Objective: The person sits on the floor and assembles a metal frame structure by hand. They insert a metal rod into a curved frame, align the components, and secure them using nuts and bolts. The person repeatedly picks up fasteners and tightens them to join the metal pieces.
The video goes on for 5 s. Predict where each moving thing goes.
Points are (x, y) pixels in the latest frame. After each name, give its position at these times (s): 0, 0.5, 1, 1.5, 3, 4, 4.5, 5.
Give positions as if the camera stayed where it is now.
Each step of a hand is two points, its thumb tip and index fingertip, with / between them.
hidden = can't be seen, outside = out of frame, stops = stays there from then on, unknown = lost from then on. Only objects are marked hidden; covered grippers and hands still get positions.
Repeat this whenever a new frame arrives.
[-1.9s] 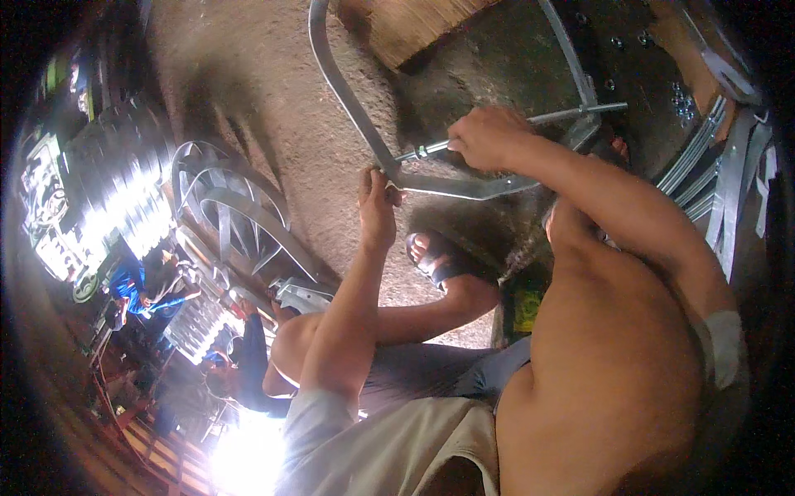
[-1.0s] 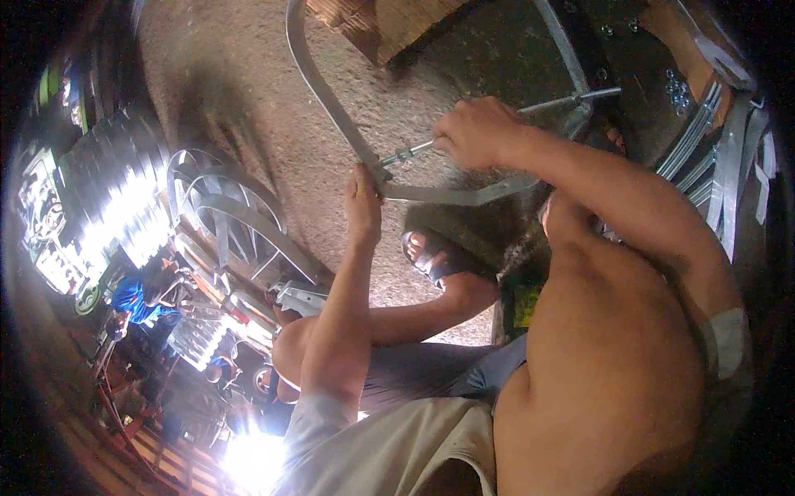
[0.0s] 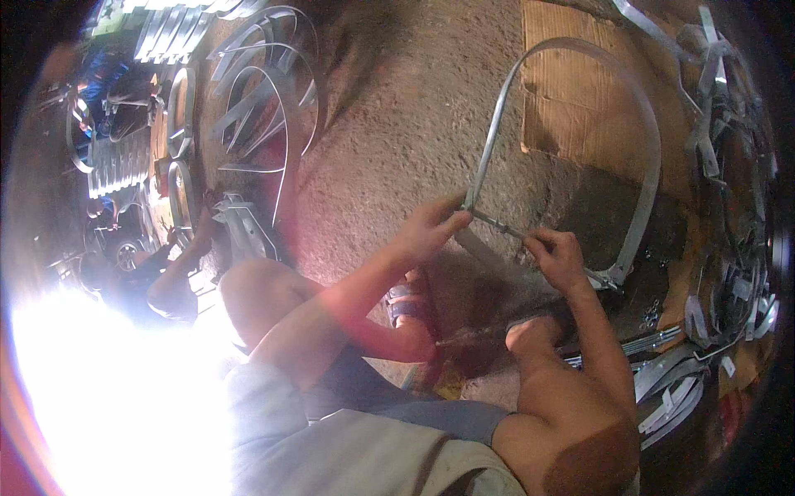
U-shaped curved metal band: (584, 46) (596, 55) (606, 66) (605, 66) (626, 79) (636, 88) (594, 60) (596, 63)
angled metal bracket strip: (519, 275) (517, 279) (498, 273) (498, 272) (540, 288) (531, 283) (535, 283) (527, 281)
threaded metal rod: (532, 242) (542, 239) (556, 237) (533, 222) (542, 220) (548, 232) (540, 228) (544, 224)
left hand: (466, 215)/(461, 194) (461, 193)/(463, 197) (455, 210)/(446, 174) (450, 214)/(447, 178) (573, 246)/(581, 221) (575, 245)/(580, 233) (576, 255)/(585, 235) (576, 246)/(587, 231)
right hand: (527, 241)/(529, 237) (519, 233)/(524, 225) (513, 222)/(508, 208) (490, 212)/(489, 198) (611, 258)/(610, 256) (607, 267)/(611, 265) (592, 270)/(605, 262) (574, 269)/(597, 252)

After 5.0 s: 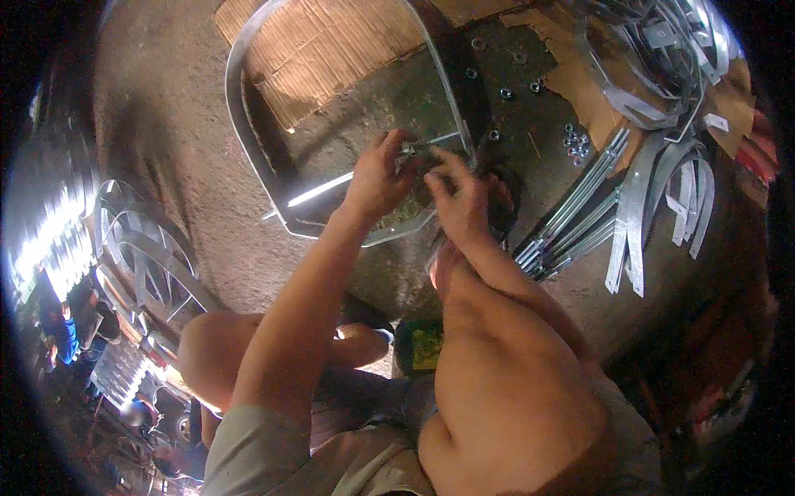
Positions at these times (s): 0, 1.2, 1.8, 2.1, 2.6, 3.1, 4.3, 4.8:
U-shaped curved metal band: (267, 10) (231, 90) (252, 27) (253, 26) outside outside outside outside
angled metal bracket strip: (388, 234) (406, 230) (396, 232) (397, 232) (390, 235) (399, 242) (405, 250) (395, 249)
threaded metal rod: (360, 174) (370, 173) (367, 172) (366, 170) (363, 174) (353, 175) (324, 189) (328, 191)
left hand: (411, 161)/(411, 138) (437, 160)/(435, 146) (430, 154)/(428, 142) (427, 150)/(426, 139) (436, 146)/(432, 139) (432, 127)/(428, 135) (441, 118)/(430, 126) (434, 132)/(428, 143)
right hand: (429, 182)/(438, 147) (474, 160)/(477, 144) (468, 161)/(475, 144) (467, 164)/(473, 146) (466, 164)/(473, 146) (451, 163)/(469, 140) (454, 186)/(466, 163) (444, 170)/(454, 163)

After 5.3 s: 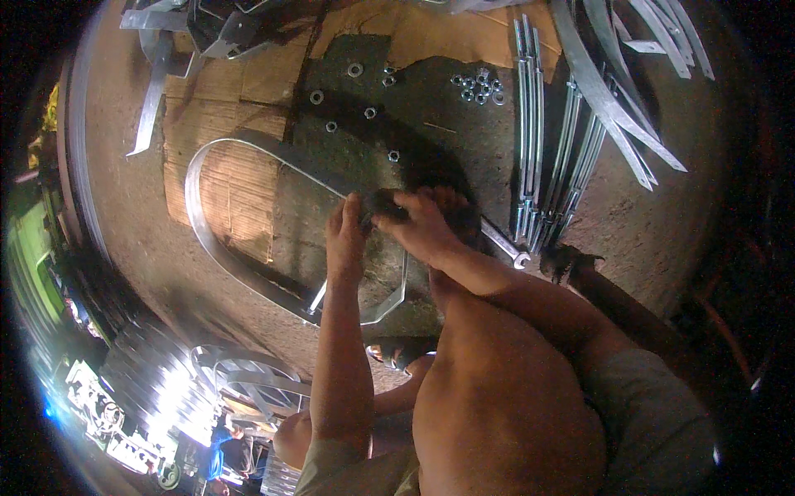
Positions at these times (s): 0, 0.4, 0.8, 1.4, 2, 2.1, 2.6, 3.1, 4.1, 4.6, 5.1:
U-shaped curved metal band: (201, 151) (203, 151) (200, 151) (204, 149) (202, 147) (199, 161) (204, 161) (215, 157) (216, 139) stops
angled metal bracket strip: (390, 303) (391, 308) (390, 305) (396, 300) (392, 286) (389, 290) (403, 275) (423, 260) (411, 274) stops
threaded metal rod: (325, 285) (323, 290) (320, 292) (341, 263) (350, 240) (350, 240) (357, 232) (373, 223) (368, 222) (365, 224) (369, 219)
left hand: (350, 197)/(364, 204) (346, 201)/(362, 204) (343, 192)/(364, 196) (361, 183)/(376, 194) (289, 298)/(281, 295) (303, 322)/(298, 321) (321, 298)/(326, 290) (344, 298)/(345, 287) (335, 299)/(345, 297) (333, 303)/(338, 297) (330, 307)/(330, 304)
right hand: (376, 220)/(384, 198) (373, 222)/(379, 204) (369, 217)/(377, 196) (390, 210)/(391, 195) (399, 147)/(405, 128) (392, 172)/(397, 150) (403, 144)/(406, 128) (413, 111)/(416, 101) (420, 129)/(418, 111) (397, 142)/(395, 126) (376, 109)/(378, 91)

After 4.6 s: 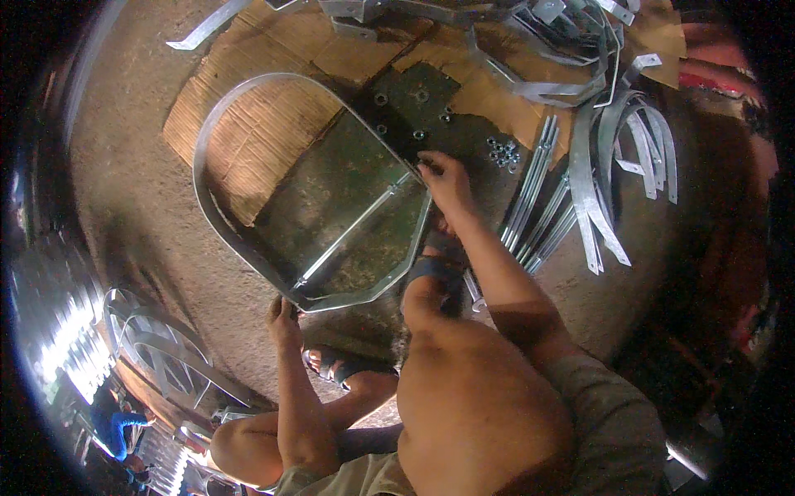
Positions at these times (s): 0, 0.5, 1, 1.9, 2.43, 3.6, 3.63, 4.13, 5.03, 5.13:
U-shaped curved metal band: (248, 83) (245, 85) (245, 85) (245, 85) (245, 85) (241, 87) (242, 86) (242, 86) (225, 106) (225, 106)
small steel nut: (381, 129) (381, 129) (386, 129) (318, 253) (295, 303) hidden hidden hidden hidden hidden
small steel nut: (421, 95) (421, 95) (427, 96) (425, 151) (442, 148) (428, 161) (428, 161) hidden hidden hidden
left hand: (284, 296)/(289, 291) (282, 298)/(281, 295) (386, 131)/(383, 115) (372, 237)/(367, 229) (291, 311)/(287, 304) (288, 293)/(292, 288) (287, 293)/(292, 289) (290, 290)/(291, 289) (303, 281)/(296, 293) (307, 279)/(297, 292)
right hand: (419, 168)/(421, 155) (418, 133)/(425, 120) (425, 97)/(429, 88) (424, 154)/(426, 147) (440, 145)/(444, 139) (420, 166)/(425, 146) (417, 168)/(426, 145) (410, 195)/(419, 150) unknown

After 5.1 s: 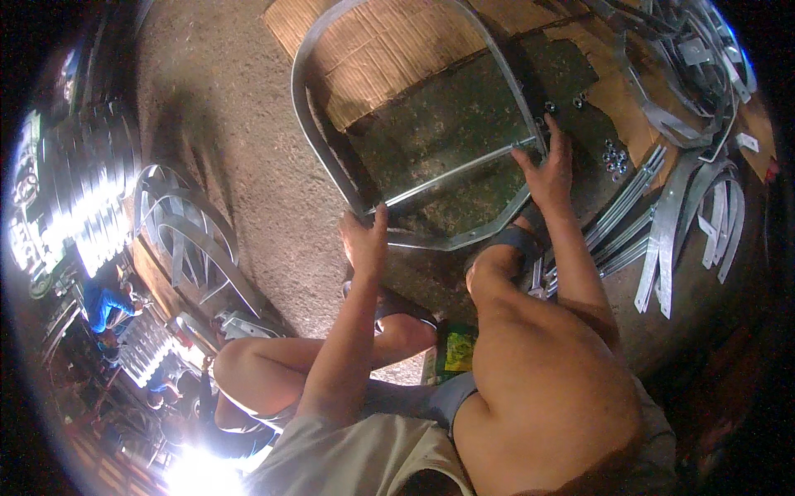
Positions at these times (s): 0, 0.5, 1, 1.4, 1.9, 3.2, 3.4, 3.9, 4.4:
left hand: (378, 206)/(361, 216) (378, 208)/(344, 212) (373, 202)/(352, 212) (381, 209)/(350, 212) (372, 199)/(348, 213) (378, 202)/(351, 212) (374, 199)/(349, 210) (375, 205)/(353, 205) (370, 195)/(346, 209)

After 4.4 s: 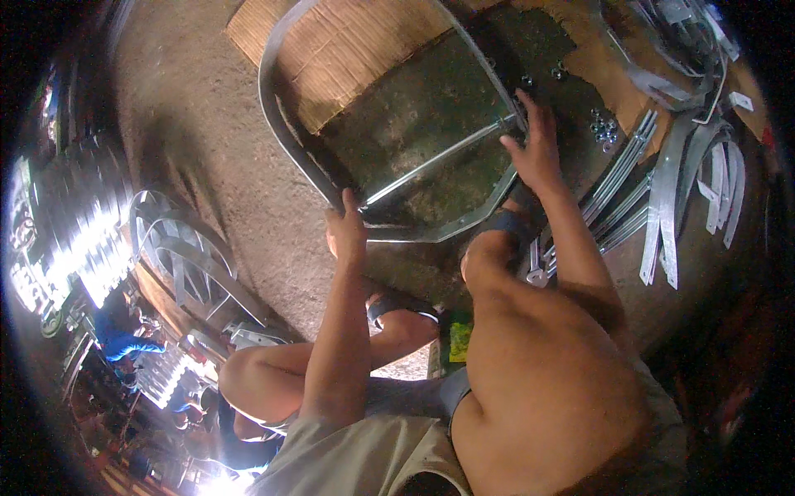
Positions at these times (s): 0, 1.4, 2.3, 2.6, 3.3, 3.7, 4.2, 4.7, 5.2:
U-shaped curved metal band: (298, 11) (268, 55) (268, 63) (268, 62) (269, 65) (266, 70) (270, 88) (274, 81) (275, 82)
left hand: (355, 193)/(334, 209) (348, 192)/(337, 210) (350, 191)/(334, 210) (350, 189)/(334, 210) (351, 189)/(336, 210) (350, 192)/(339, 212) (322, 222)/(338, 212) (333, 214)/(347, 214) (337, 213)/(346, 214)
right hand: (506, 135)/(524, 90) (509, 125)/(531, 85) (509, 126)/(532, 86) (510, 126)/(534, 90) (513, 123)/(539, 88) (516, 125)/(537, 94) (378, 198)/(362, 176) (364, 196)/(358, 171) (368, 194)/(359, 170)

